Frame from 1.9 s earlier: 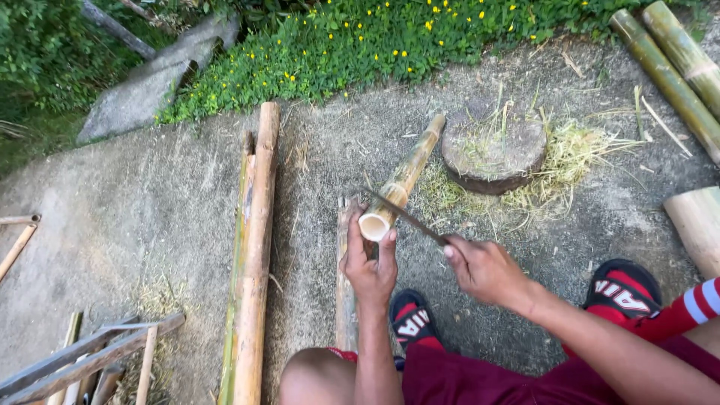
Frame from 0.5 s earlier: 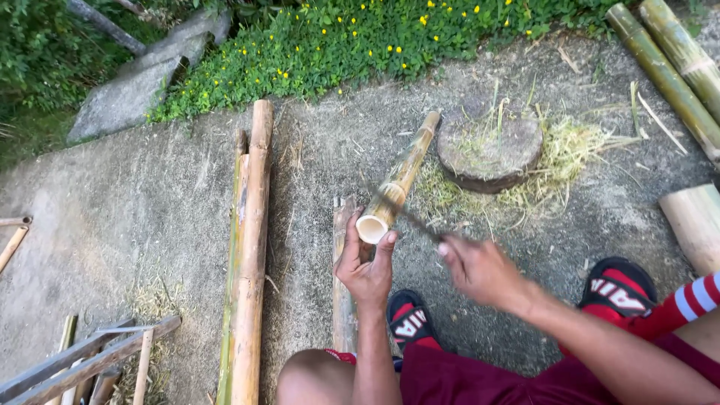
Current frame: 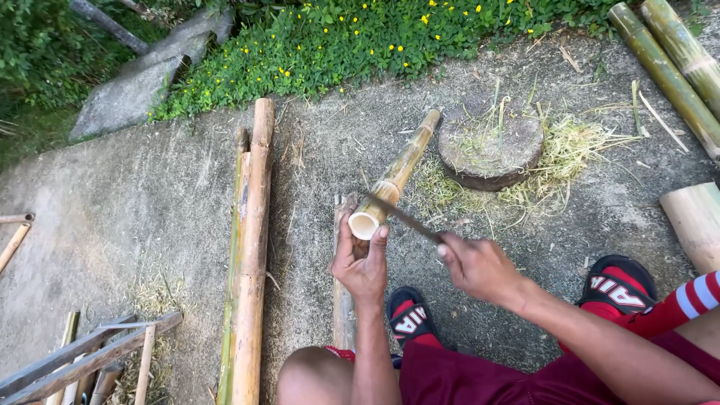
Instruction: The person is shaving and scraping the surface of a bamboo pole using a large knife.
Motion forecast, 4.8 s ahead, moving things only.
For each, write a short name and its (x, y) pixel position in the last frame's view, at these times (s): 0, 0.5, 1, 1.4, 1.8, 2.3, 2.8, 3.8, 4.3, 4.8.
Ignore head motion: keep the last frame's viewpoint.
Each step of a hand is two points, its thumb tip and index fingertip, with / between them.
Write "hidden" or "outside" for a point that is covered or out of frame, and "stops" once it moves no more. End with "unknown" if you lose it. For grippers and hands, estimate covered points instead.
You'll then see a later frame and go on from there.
large knife: (408, 220) (400, 221) (416, 200) (421, 195) (411, 203) (411, 206) (429, 194) (416, 207) (406, 222) (401, 216)
right hand: (443, 244)/(441, 239) (439, 247)/(439, 250) (445, 228)/(446, 231) (445, 221)/(447, 218) (446, 237)/(445, 241) (441, 242)/(442, 240) (454, 225)/(455, 227) (444, 242)/(443, 241) (444, 234)/(444, 233) (440, 242)/(441, 238)

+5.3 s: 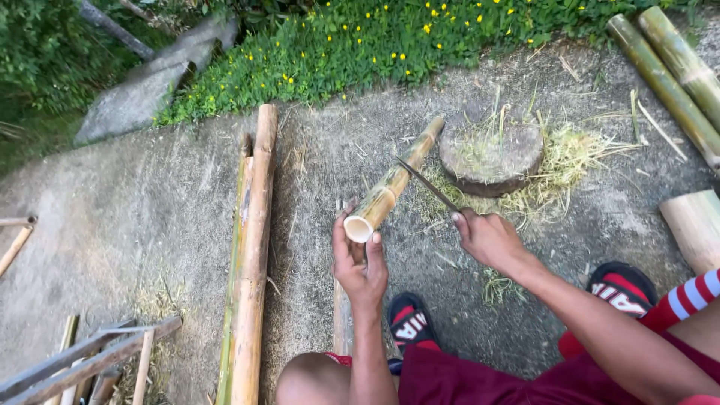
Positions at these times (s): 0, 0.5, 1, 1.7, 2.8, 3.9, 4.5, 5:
large knife: (434, 190) (408, 216) (408, 204) (413, 202) (409, 202) (398, 232) (429, 203) (420, 209)
right hand: (453, 212)/(458, 218) (437, 229)/(435, 226) (440, 235)/(438, 224) (443, 226)/(441, 219) (440, 232)/(435, 226) (436, 265)/(427, 247) (458, 235)/(458, 231) (448, 233)/(445, 231)

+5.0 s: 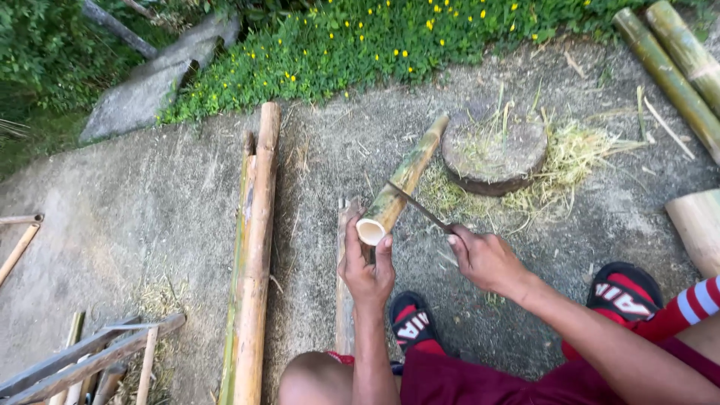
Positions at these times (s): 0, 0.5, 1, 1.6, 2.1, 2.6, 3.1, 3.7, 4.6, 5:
large knife: (423, 210) (420, 210) (406, 222) (409, 218) (420, 207) (413, 218) (407, 219) (403, 226) (421, 207) (411, 212)
right hand: (450, 235)/(448, 233) (446, 236)/(446, 233) (446, 237)/(442, 234) (442, 245)/(437, 236) (446, 246)/(441, 236) (445, 229)/(439, 216) (443, 248)/(440, 230) (438, 255)/(432, 248) (446, 240)/(442, 235) (444, 233)/(442, 226)

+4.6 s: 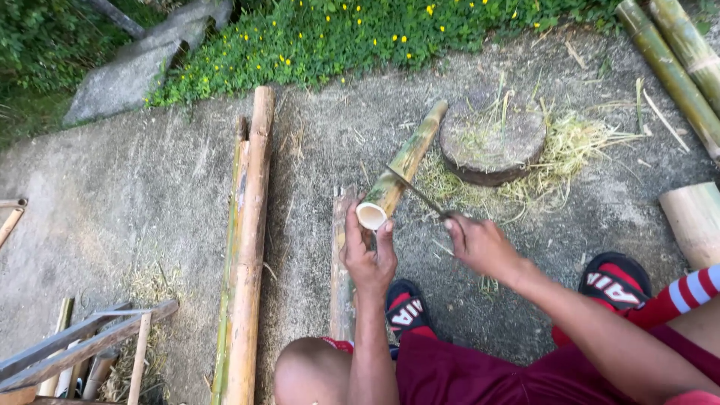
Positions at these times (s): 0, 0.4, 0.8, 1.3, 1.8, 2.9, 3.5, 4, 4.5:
green-yellow hollow bamboo pole: (401, 169) (400, 164) (399, 165) (400, 165) (403, 167) (403, 165) (378, 174) (371, 165) (370, 139)
large knife: (422, 196) (412, 201) (429, 194) (413, 209) (427, 187) (426, 188) (478, 177) (524, 177) (543, 170)
left hand: (386, 221)/(356, 199) (384, 216)/(355, 197) (382, 218)/(353, 197) (382, 220)/(351, 197) (386, 219)/(357, 192) (387, 218)/(357, 192) (352, 205)/(325, 193) (341, 164)/(320, 161) (243, 138)/(252, 129)
right hand: (447, 230)/(442, 224) (445, 223)/(443, 215) (446, 211)/(444, 204) (443, 226)/(439, 223) (452, 215)/(451, 214) (452, 219)/(449, 219) (481, 209)/(483, 178) (531, 219)/(527, 201) (549, 218)/(550, 193)

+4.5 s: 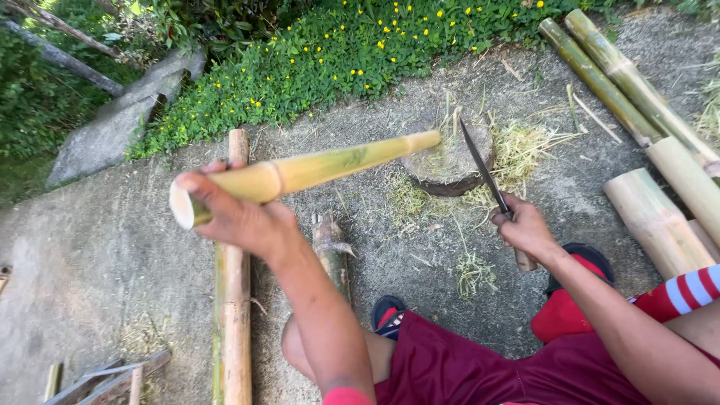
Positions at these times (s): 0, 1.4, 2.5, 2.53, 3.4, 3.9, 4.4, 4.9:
green-yellow hollow bamboo pole: (306, 171) (338, 187) (333, 194) (332, 196) (336, 192) (329, 195) (331, 199) (336, 194)
large knife: (486, 177) (350, 215) (384, 172) (384, 174) (360, 192) (400, 171) (442, 158) (330, 223)
left hand: (189, 184)/(201, 175) (272, 221)/(246, 237) (256, 232)/(239, 244) (255, 233)/(238, 245) (265, 235)/(238, 245) (251, 236)/(235, 246) (252, 239)/(235, 244) (262, 254)/(242, 252)
right hand: (497, 219)/(497, 196) (413, 240)/(392, 208) (426, 200)/(420, 187) (423, 204)/(417, 190) (411, 218)/(399, 199) (439, 208)/(437, 200) (472, 190)/(467, 179) (390, 245)/(379, 222)

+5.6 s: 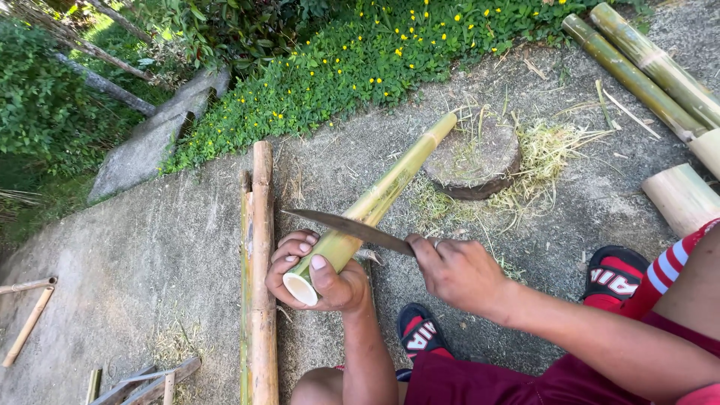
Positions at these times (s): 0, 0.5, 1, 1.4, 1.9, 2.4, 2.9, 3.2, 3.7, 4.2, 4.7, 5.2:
large knife: (363, 232) (390, 206) (411, 169) (364, 225) (367, 205) (386, 190) (375, 209) (370, 225) (392, 201) (377, 222) (376, 219) (393, 217)
left hand: (314, 259)/(290, 262) (312, 258)/(288, 263) (296, 261)/(275, 266) (300, 247)/(278, 253) (308, 252)/(286, 260) (315, 260)/(294, 268) (311, 252)/(290, 259) (308, 251)/(287, 258) (299, 253)/(280, 258) (304, 252)/(283, 257) (305, 250)/(284, 255) (340, 221)/(320, 227)
right hand: (428, 244)/(418, 228) (435, 230)/(427, 215) (463, 202)/(455, 199) (424, 244)/(403, 214) (428, 242)/(416, 222) (437, 234)/(428, 217) (435, 228)/(427, 222) (430, 241)/(420, 227) (444, 225)/(438, 221) (440, 247)/(433, 232) (435, 237)/(427, 229) (431, 240)/(424, 228)

